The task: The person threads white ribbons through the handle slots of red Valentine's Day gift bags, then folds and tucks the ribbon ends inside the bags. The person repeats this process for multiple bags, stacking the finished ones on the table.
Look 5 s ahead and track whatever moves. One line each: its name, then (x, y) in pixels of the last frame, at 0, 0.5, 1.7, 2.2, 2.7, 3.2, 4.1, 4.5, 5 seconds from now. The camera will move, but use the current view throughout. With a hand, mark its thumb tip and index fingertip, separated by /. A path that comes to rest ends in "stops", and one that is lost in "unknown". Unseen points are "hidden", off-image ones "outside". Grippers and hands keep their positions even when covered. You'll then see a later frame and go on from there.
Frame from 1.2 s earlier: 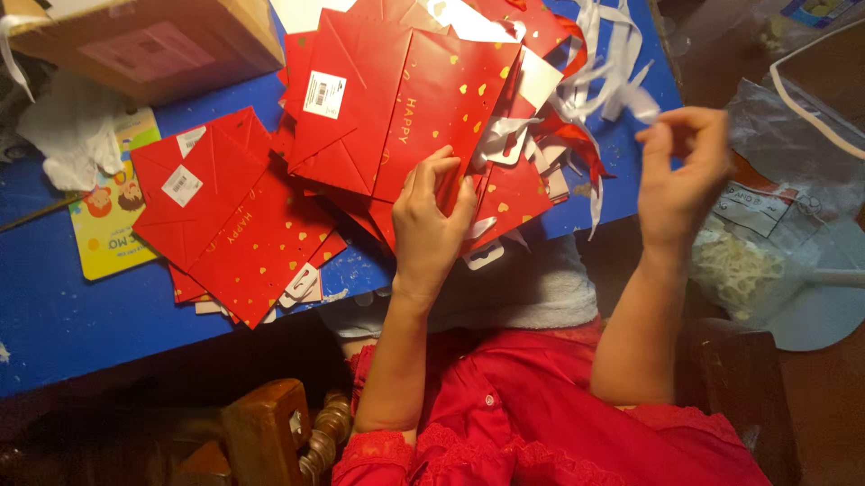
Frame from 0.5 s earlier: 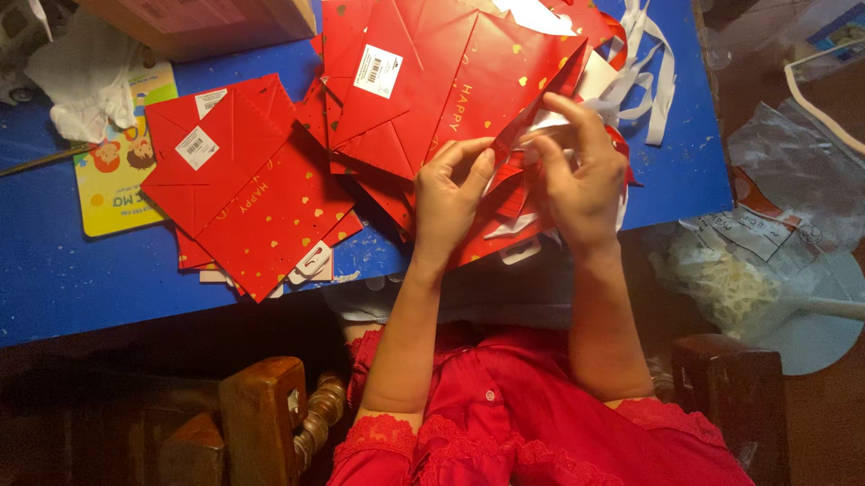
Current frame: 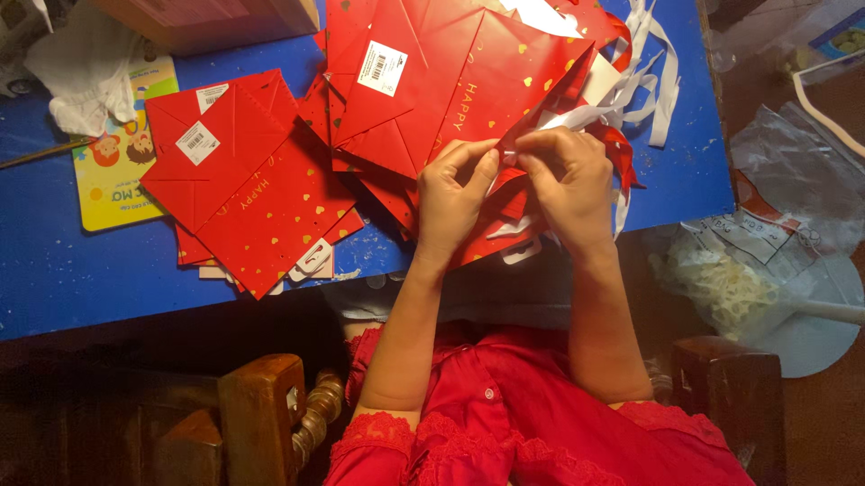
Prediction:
white ribbon: (565, 121) (566, 121) (569, 110) (572, 107) (564, 111) (560, 117) (502, 134) (485, 132) (474, 118)
left hand: (494, 153)/(496, 142) (502, 159)/(502, 143) (508, 150)/(509, 124) (485, 131)/(484, 127) (513, 148)/(494, 106) (502, 138)/(502, 134) (494, 134)/(498, 135) (471, 127)/(480, 129) (489, 132)/(495, 124)
right hand: (524, 155)/(523, 141) (523, 158)/(527, 152) (525, 146)/(530, 144) (522, 150)/(530, 142) (520, 151)/(526, 144) (524, 151)/(539, 151) (538, 138)/(559, 120) (510, 154)/(517, 135) (513, 149)/(518, 139)

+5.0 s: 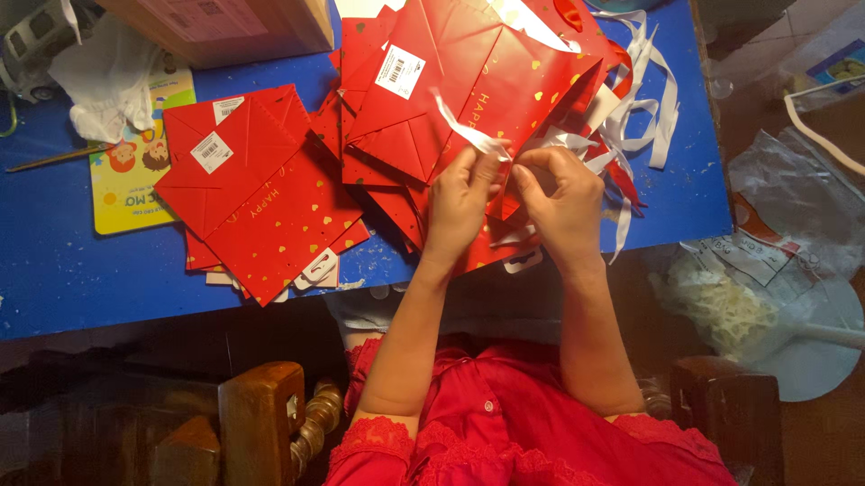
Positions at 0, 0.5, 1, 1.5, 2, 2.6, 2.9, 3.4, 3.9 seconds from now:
white ribbon: (480, 139) (455, 146) (453, 155) (446, 170) (435, 183) (427, 196) (426, 196) (411, 154) (365, 175)
left hand: (495, 153)/(501, 144) (467, 143)/(474, 142) (496, 156)/(499, 158) (502, 160)/(502, 155) (501, 155)/(496, 150) (496, 151)/(488, 159) (485, 147)/(481, 150) (417, 149)/(433, 146) (246, 177)/(250, 162)

